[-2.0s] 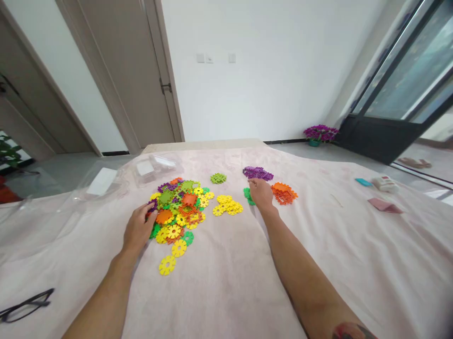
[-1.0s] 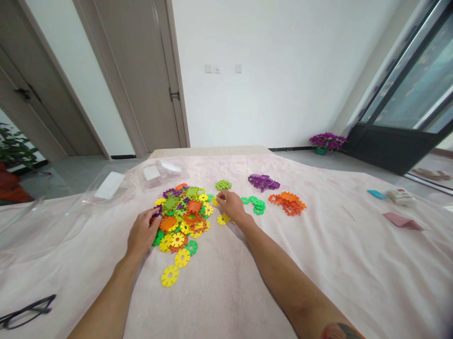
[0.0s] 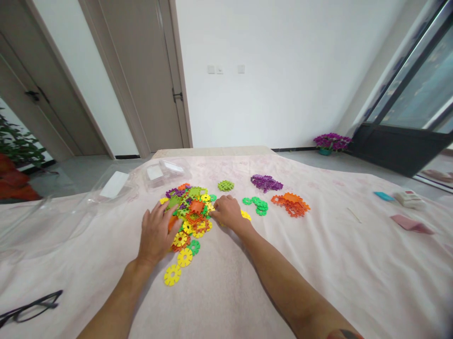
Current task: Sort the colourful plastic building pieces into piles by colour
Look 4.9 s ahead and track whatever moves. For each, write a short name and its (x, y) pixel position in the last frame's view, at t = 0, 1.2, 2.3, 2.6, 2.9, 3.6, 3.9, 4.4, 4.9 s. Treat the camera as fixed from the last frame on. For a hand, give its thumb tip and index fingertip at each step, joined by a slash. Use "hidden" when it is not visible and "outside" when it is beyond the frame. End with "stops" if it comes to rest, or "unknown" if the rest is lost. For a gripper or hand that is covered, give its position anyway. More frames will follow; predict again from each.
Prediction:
solid orange toothed piece: (197, 207) (197, 207) (187, 203) (203, 192) (248, 181) hidden hidden hidden hidden
orange toothed ring: hidden (190, 214) (190, 214) (190, 214) (190, 214) (190, 214) (190, 214) (191, 207) (248, 186)
left hand: (179, 219)/(178, 206) (156, 203)/(159, 199) (161, 209)/(164, 206) stops
right hand: (212, 213)/(216, 209) (211, 206)/(206, 201) (194, 209)/(189, 206) (208, 193)/(206, 185) (253, 181)/(249, 176) (236, 186)/(232, 184) (195, 222)/(194, 207) (196, 207)/(196, 209) (254, 184)/(250, 181)

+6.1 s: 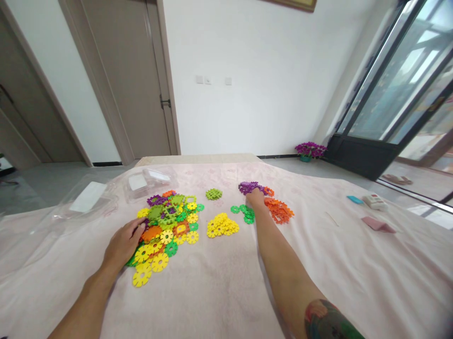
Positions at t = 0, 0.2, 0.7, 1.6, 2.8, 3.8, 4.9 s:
large orange toothed disc: (151, 233) (151, 233) (151, 233) (151, 233) (144, 236) (168, 230) (246, 192)
left hand: (144, 224)/(146, 219) (144, 224)/(146, 219) (144, 224)/(146, 219) (142, 224)/(146, 219) (153, 230)/(156, 226) (161, 226)/(165, 222) (122, 226)/(124, 223)

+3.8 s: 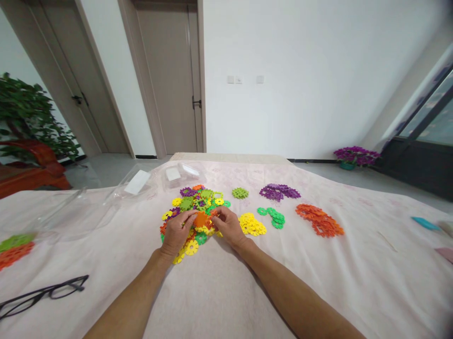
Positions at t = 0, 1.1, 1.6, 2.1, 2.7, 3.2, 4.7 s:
large orange toothed disc: (202, 220) (278, 195) (306, 204) (306, 204) hidden hidden hidden
yellow flower piece: (219, 233) (219, 233) (219, 233) (221, 231) (235, 213) hidden hidden
left hand: (194, 215)/(198, 212) (162, 211)/(162, 209) (166, 214)/(168, 212) stops
right hand: (212, 218)/(211, 216) (282, 198)/(280, 197) (312, 195)/(319, 189) (223, 232)/(229, 224) (236, 212)/(232, 213) (242, 209)/(238, 209) (226, 216)/(224, 218)

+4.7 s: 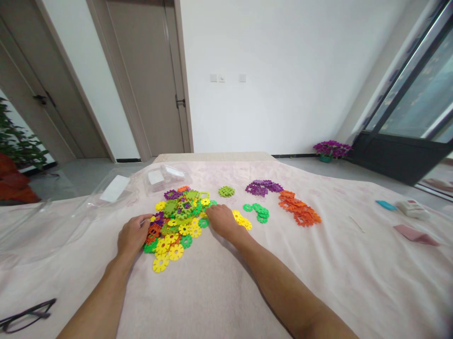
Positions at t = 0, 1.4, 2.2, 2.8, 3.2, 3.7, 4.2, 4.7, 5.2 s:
green flower piece: (204, 223) (205, 217) (252, 194) hidden hidden hidden hidden hidden hidden
lime square frame piece: hidden hidden hidden hidden (193, 202) (190, 204) (223, 187) (224, 191) (224, 191)
right hand: (211, 216)/(210, 218) (206, 219)/(207, 221) (253, 193)/(248, 194) (212, 211)/(208, 203) (196, 210)/(190, 203) (192, 210)/(190, 208) (229, 187)/(228, 185) (208, 207)/(203, 197) (203, 211)/(202, 208)

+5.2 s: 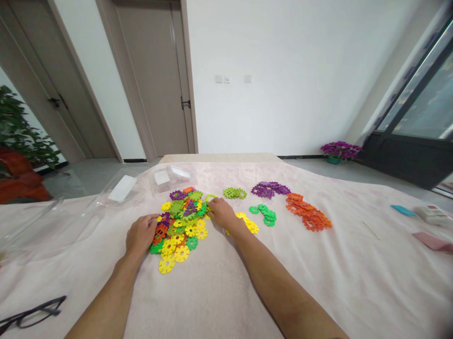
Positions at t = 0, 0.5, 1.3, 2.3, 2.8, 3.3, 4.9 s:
large lime toothed disc: (196, 195) (196, 195) (202, 203) (233, 193) (233, 193) hidden hidden
small yellow flower piece: hidden hidden hidden (215, 211) (214, 210) (226, 200) hidden
right hand: (209, 213)/(208, 209) (216, 201)/(211, 196) (210, 201)/(207, 196) unknown

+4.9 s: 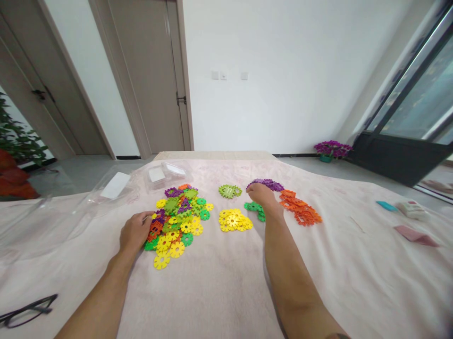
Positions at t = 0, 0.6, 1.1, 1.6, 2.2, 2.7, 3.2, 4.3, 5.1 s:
yellow flower piece: (197, 229) (197, 226) (202, 221) (234, 215) hidden hidden hidden hidden hidden
green flower piece: (205, 215) (205, 215) (205, 215) (205, 215) (205, 214) (237, 200) (249, 205) hidden hidden
lime toothed piece: hidden hidden hidden hidden hidden hidden hidden (184, 211) (221, 193)

